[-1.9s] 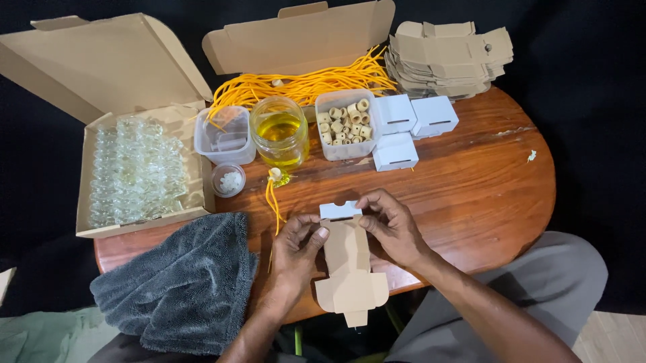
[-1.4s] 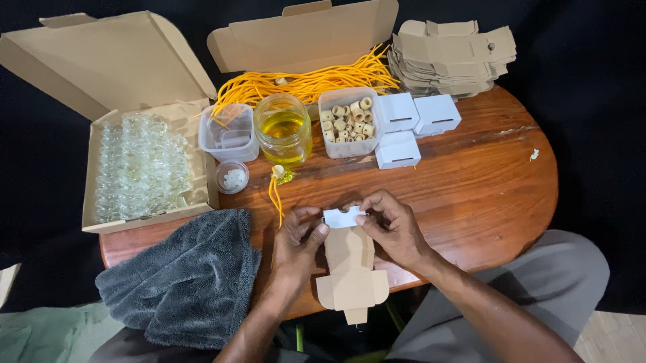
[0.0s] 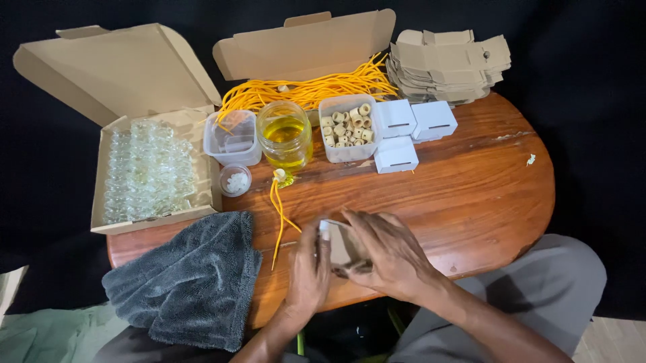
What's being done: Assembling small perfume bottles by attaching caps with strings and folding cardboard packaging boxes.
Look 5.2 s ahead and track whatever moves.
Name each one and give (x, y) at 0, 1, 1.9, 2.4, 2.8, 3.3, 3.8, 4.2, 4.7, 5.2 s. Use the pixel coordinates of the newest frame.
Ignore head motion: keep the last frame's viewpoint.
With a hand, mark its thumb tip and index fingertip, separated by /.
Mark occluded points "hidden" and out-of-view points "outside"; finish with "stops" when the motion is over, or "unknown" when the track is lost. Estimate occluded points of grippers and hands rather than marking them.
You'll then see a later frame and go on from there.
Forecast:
small white and brown folding carton: (343, 247) (354, 261) (340, 250) (338, 251) (342, 242) (347, 245) (343, 241) (342, 234) (342, 235) (341, 241)
small perfume bottle with wooden cap and orange cord: (284, 178) (275, 175) (336, 238) (330, 249) (326, 244) stops
left hand: (328, 235)/(332, 224) (327, 239)/(327, 242) (316, 234)/(322, 226) (321, 235)/(326, 225) (317, 233)/(315, 223) (318, 231)/(315, 226) (321, 237)/(321, 223) (311, 239)/(309, 219) (317, 230)/(315, 221) (319, 234)/(318, 219)
right hand: (347, 271)/(341, 213) (289, 186)/(267, 173) (356, 237)/(339, 227) (342, 237)/(334, 239) (328, 281)/(329, 247) (376, 219)/(353, 205) (337, 240)/(327, 236) (333, 241)/(328, 244) (331, 246)/(326, 248) (332, 255)/(317, 230)

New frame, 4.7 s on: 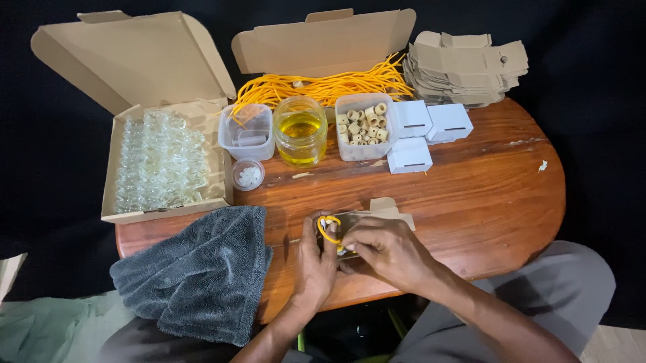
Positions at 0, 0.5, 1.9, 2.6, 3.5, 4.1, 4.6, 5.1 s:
small white and brown folding carton: (355, 232) (353, 238) (352, 241) (349, 234) (341, 226) (340, 228) (346, 230) (343, 237)
left hand: (330, 226)/(329, 217) (332, 230)/(330, 216) (341, 230)/(336, 220) (329, 225)/(322, 217) (323, 226)/(314, 220) (325, 225)/(319, 218) (331, 227)/(325, 220) (333, 228)/(329, 221)
right hand: (347, 242)/(342, 244) (346, 251)/(332, 226) (359, 235)/(345, 209) (377, 220)/(372, 212) (350, 234)/(348, 203) (350, 235)/(339, 216) (356, 238)/(366, 184) (354, 270)/(345, 211)

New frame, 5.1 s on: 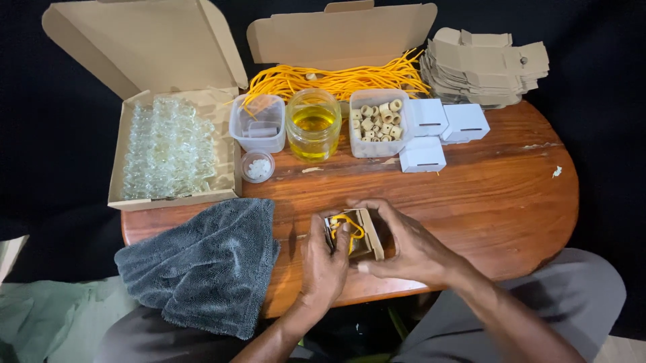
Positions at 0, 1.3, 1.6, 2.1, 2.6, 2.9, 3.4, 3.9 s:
left hand: (343, 226)/(339, 218) (341, 227)/(341, 204) (325, 235)/(342, 216) (320, 231)/(344, 214) (317, 228)/(345, 214) (317, 227)/(345, 214) (329, 235)/(346, 210) (339, 218)/(348, 216)
right hand: (364, 268)/(357, 209) (358, 268)/(357, 203) (344, 285)/(350, 215) (344, 282)/(336, 225) (344, 282)/(338, 230) (344, 284)/(338, 231) (339, 280)/(346, 209) (346, 264)/(348, 210)

